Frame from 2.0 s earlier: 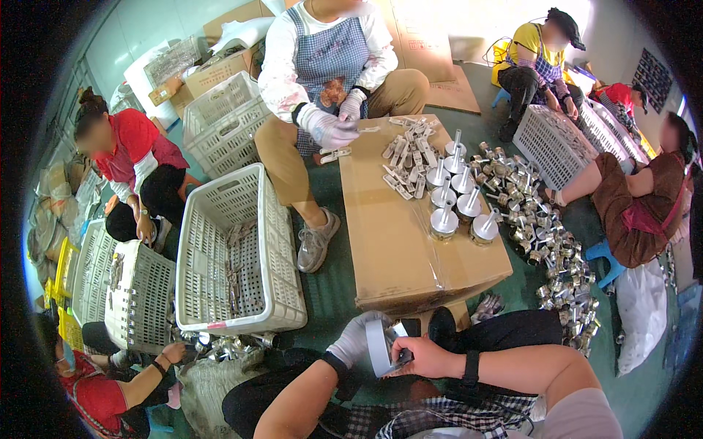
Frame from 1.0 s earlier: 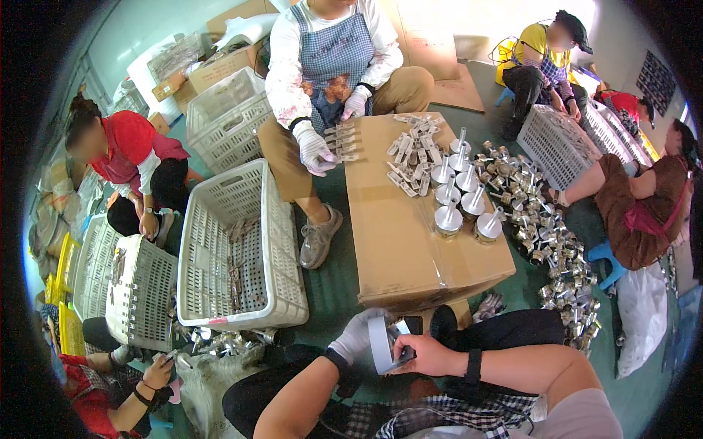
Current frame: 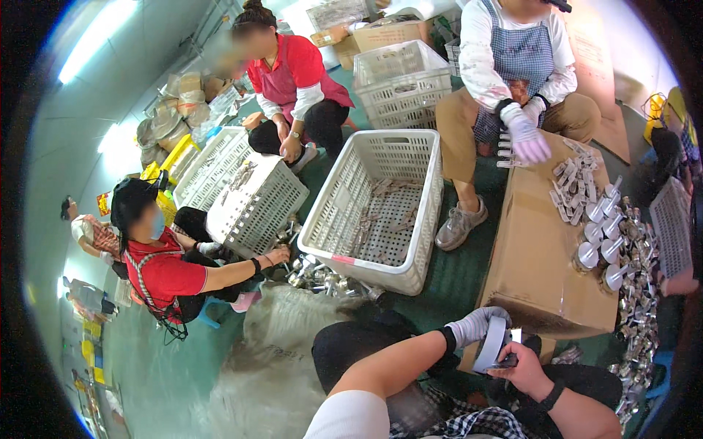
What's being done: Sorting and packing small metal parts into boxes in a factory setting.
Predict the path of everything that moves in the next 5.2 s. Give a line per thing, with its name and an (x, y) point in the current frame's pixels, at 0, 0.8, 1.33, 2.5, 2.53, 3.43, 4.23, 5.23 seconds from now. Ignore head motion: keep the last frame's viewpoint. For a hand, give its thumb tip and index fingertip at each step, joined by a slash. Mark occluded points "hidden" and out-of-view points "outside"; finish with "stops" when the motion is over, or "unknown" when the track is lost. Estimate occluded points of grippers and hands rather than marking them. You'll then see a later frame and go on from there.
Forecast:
roll of clear packing tape: (493, 344) (496, 343) (480, 345) (476, 345) stops
left hand: (505, 327)/(509, 325) (506, 334)/(512, 325) (493, 338)/(500, 326) (488, 335)/(494, 328) (488, 335)/(494, 328) (489, 327)/(493, 327) (486, 333)/(492, 328) (486, 321)/(490, 325)
right hand: (490, 376)/(503, 365) (492, 376)/(505, 364) (484, 377)/(494, 365) stops

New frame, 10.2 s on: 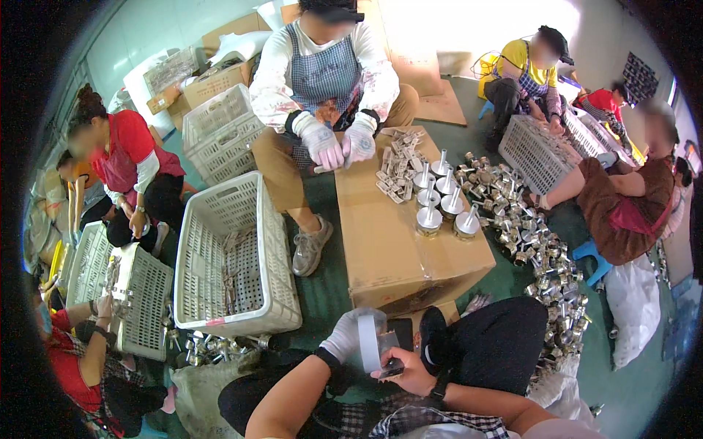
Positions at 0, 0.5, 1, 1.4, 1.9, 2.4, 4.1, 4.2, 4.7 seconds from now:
roll of clear packing tape: (369, 344) (369, 347) (369, 347) (369, 347) (368, 347) (370, 348) (400, 345) stops
serrated metal tape cutter: (391, 358) (390, 361) (390, 361) (390, 360) (389, 360) (391, 360) (401, 313) (409, 312) (393, 302)
left hand: (368, 317)/(379, 317) (371, 322)/(381, 323) (368, 318)/(381, 322) (369, 320)/(381, 322) (368, 319)/(382, 321) (371, 321)/(383, 322) (398, 331)/(401, 317) (399, 331)/(402, 317) (392, 341)/(397, 321)
right hand: (375, 379)/(384, 370) (375, 383)/(384, 374) (375, 382)/(383, 372) (375, 381)/(385, 372) (375, 382)/(384, 372) (376, 382)/(384, 372) (398, 320)/(405, 311) (403, 322)/(410, 313) (379, 287)/(388, 298)

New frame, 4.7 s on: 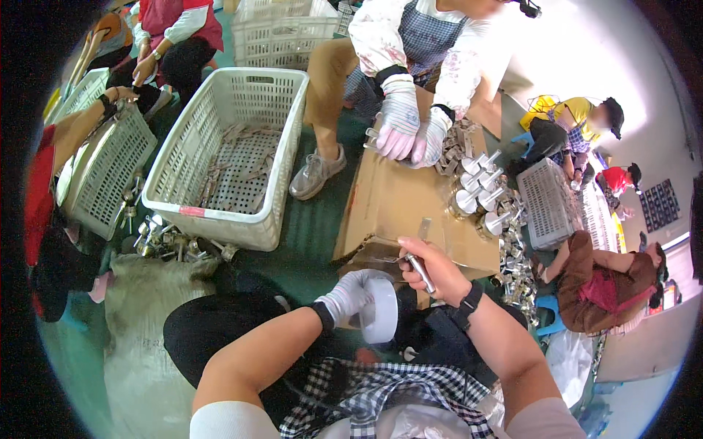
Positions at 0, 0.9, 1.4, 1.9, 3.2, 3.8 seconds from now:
roll of clear packing tape: (379, 309) (374, 343) (387, 323) (408, 237) (383, 185) (382, 186)
serrated metal tape cutter: (413, 264) (415, 276) (439, 274) (449, 305) (387, 306) (392, 307)
left hand: (377, 303)/(389, 284) (373, 336)/(386, 325) (384, 305)/(396, 298) (416, 225)/(422, 200) (395, 157)/(400, 154) (390, 163)/(398, 152)
right hand: (408, 244)/(408, 259) (397, 281)/(409, 289) (425, 289)/(428, 282) (454, 355)/(443, 313) (393, 371)/(378, 332) (397, 375)/(383, 335)

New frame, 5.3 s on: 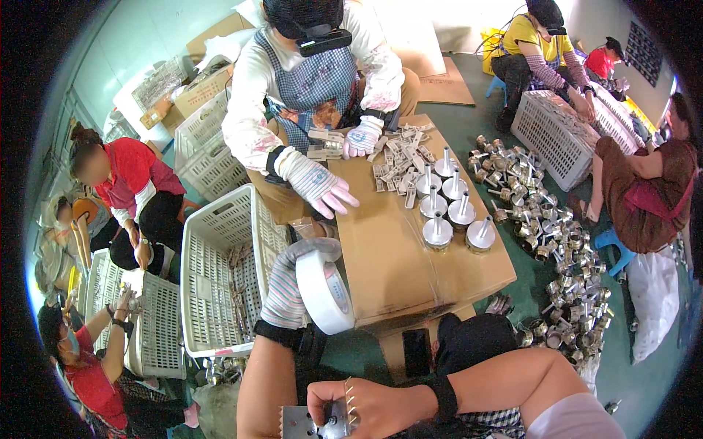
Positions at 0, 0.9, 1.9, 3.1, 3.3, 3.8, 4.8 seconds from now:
roll of clear packing tape: (325, 292) (325, 292) (292, 295) (278, 323) (281, 321) (284, 321) (288, 325)
serrated metal tape cutter: (321, 419) (320, 419) (387, 243) (377, 249) stops
left hand: (335, 277)/(330, 252) (337, 276)/(331, 251) (280, 261)/(288, 252) (291, 307)/(287, 286) (294, 307)/(289, 282) (300, 310)/(291, 286) (300, 308)/(295, 286)
right hand: outside/(320, 438) outside/(319, 438) (417, 270)/(403, 255) (357, 193)/(356, 198) (354, 190)/(354, 193) (346, 184)/(348, 188) (350, 188)/(352, 184)

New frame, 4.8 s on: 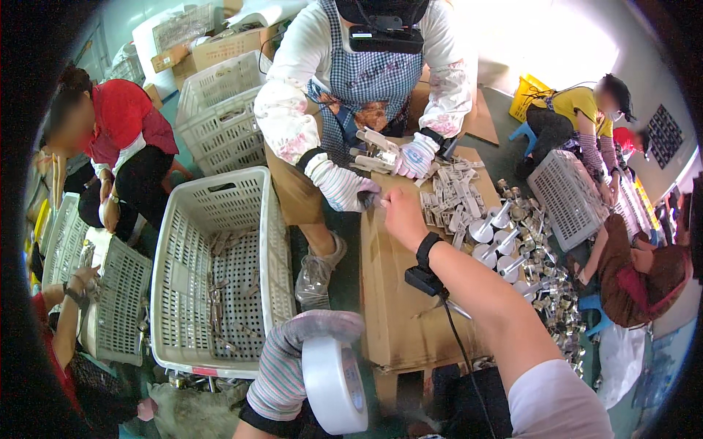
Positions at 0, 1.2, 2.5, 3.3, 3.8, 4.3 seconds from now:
roll of clear packing tape: (335, 385) (361, 384) (362, 329) (358, 297) (355, 301) (381, 315)
serrated metal tape cutter: (458, 308) (458, 308) (459, 296) (578, 258) (575, 271) (530, 265)
left hand: (351, 364)/(350, 338) (379, 371)/(383, 338) (353, 295)/(368, 292) (328, 256)/(351, 268) (343, 264)/(362, 264) (390, 293)/(390, 277)
right hand: (388, 207)/(391, 203) (417, 171)/(421, 168) (456, 305)/(458, 298) (516, 269)/(502, 279) (518, 288)/(495, 285) (472, 291)/(462, 269)

